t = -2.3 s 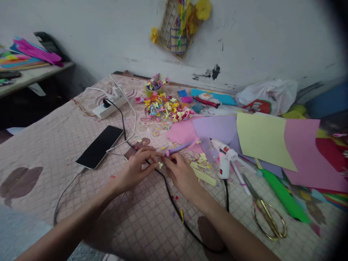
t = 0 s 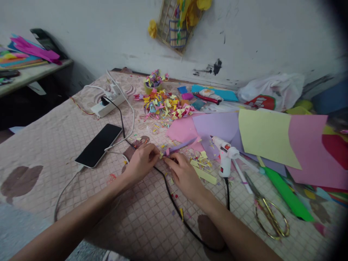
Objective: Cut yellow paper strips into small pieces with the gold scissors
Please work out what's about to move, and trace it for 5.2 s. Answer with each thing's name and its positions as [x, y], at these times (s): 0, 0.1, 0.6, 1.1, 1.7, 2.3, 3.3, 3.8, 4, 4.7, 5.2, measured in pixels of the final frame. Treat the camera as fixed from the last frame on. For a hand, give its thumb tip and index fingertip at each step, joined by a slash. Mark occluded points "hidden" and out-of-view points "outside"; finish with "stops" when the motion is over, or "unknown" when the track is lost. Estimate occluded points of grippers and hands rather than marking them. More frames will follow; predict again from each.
left hand: [157, 155]/[159, 157] [157, 155]/[159, 157] [157, 155]/[159, 156] [157, 157]/[159, 157] [157, 157]/[158, 158] [156, 157]/[158, 160] [154, 160]/[155, 160] [156, 162]/[158, 160] [160, 166]/[165, 158] [164, 162]/[166, 163] [166, 162]/[165, 166]
right hand: [173, 168]/[161, 160] [173, 169]/[161, 160] [172, 168]/[161, 159] [172, 168]/[160, 159] [172, 168]/[161, 159] [171, 168]/[160, 160] [182, 173]/[180, 176] [181, 173]/[179, 176] stops

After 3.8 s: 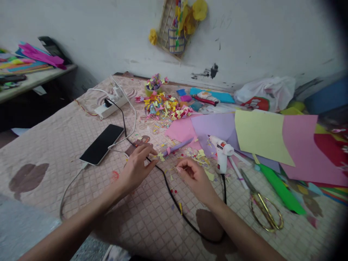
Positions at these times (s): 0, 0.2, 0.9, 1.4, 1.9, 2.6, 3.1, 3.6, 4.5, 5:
left hand: [156, 159]/[158, 157] [160, 162]/[165, 155] [164, 159]/[166, 160] [166, 159]/[165, 163] [159, 152]/[161, 154] [156, 153]/[160, 154] [157, 155]/[158, 155] [157, 156]/[158, 157] [157, 155]/[158, 156] [156, 156]/[157, 155]

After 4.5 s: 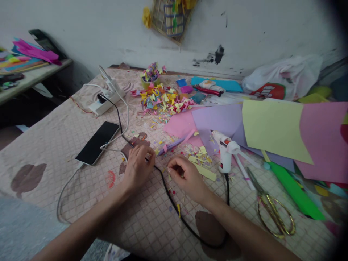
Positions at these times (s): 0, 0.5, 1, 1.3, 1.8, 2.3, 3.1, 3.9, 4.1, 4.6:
left hand: [153, 155]/[154, 156] [152, 155]/[152, 154] [152, 154]/[152, 154] [151, 154]/[152, 155] [151, 156]/[151, 154] [148, 158]/[148, 156] [149, 180]/[147, 176] [148, 188]/[150, 191] [148, 193]/[151, 189] [183, 186]/[185, 187]
right hand: [171, 170]/[169, 172] [171, 170]/[169, 172] [169, 174]/[168, 176] [174, 171]/[175, 180] [174, 173]/[177, 186] [172, 174]/[175, 187] [173, 179]/[169, 179] [206, 170]/[194, 166] [206, 174]/[192, 173] [198, 190]/[187, 189]

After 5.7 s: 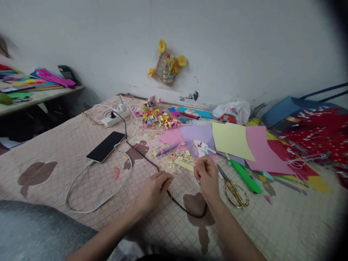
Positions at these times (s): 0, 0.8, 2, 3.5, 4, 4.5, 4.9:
pale yellow paper strip: [185, 165] [182, 166] [181, 170] [178, 195] stops
purple paper tube with pink trim: [167, 149] [167, 149] [167, 149] [159, 148] [163, 149] [166, 145] [165, 141]
left hand: [171, 181]/[175, 180] [163, 195]/[167, 193] [182, 166]/[177, 168] [156, 144]/[157, 144] [171, 148]/[172, 146] [170, 144]/[172, 142] [171, 138]/[172, 137]
right hand: [200, 161]/[199, 169] [191, 168]/[186, 166] [182, 170]/[182, 165] [159, 157]/[159, 157] [160, 158]/[160, 158] [160, 180]/[161, 184] [169, 182]/[173, 188]

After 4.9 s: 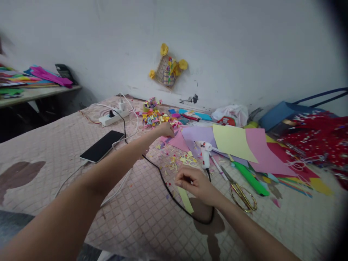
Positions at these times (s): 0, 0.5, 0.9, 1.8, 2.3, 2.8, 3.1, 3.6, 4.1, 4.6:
pale yellow paper strip: [185, 199] [185, 199] [185, 199] [185, 199] [189, 197] [188, 181] [192, 168] [197, 165] [197, 163] [204, 162]
purple paper tube with pink trim: [167, 140] [168, 142] [175, 140] [174, 143] stops
left hand: [173, 138]/[174, 137] [175, 134]/[173, 132] [171, 145]/[172, 143] [176, 173]/[180, 171] [183, 189]/[184, 187] [182, 170]/[182, 166] [188, 157]/[188, 152] [194, 169]/[189, 163] [190, 175]/[197, 172] [196, 170]/[192, 171]
right hand: [175, 182]/[180, 189] [188, 173]/[188, 178] [195, 168]/[190, 165] [190, 181]/[190, 181] [188, 181]/[186, 183] [189, 178]/[192, 183] [193, 172]/[195, 175] [194, 170]/[195, 171] [198, 167]/[199, 171] [199, 167]/[200, 170]

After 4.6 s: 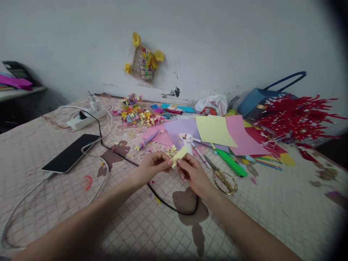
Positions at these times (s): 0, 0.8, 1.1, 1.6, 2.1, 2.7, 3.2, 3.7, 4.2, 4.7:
left hand: [174, 164]/[171, 166] [173, 164]/[170, 159] [173, 165]/[169, 159] [173, 163]/[170, 165] [174, 163]/[170, 165] [174, 163]/[171, 168] [174, 164]/[171, 169] stops
right hand: [178, 160]/[180, 164] [178, 160]/[179, 163] [174, 164]/[175, 167] [175, 163]/[176, 167] [174, 164]/[174, 167] [174, 164]/[174, 167] [176, 163]/[175, 169] [174, 165]/[173, 167] [172, 166]/[173, 170] [174, 163]/[175, 171]

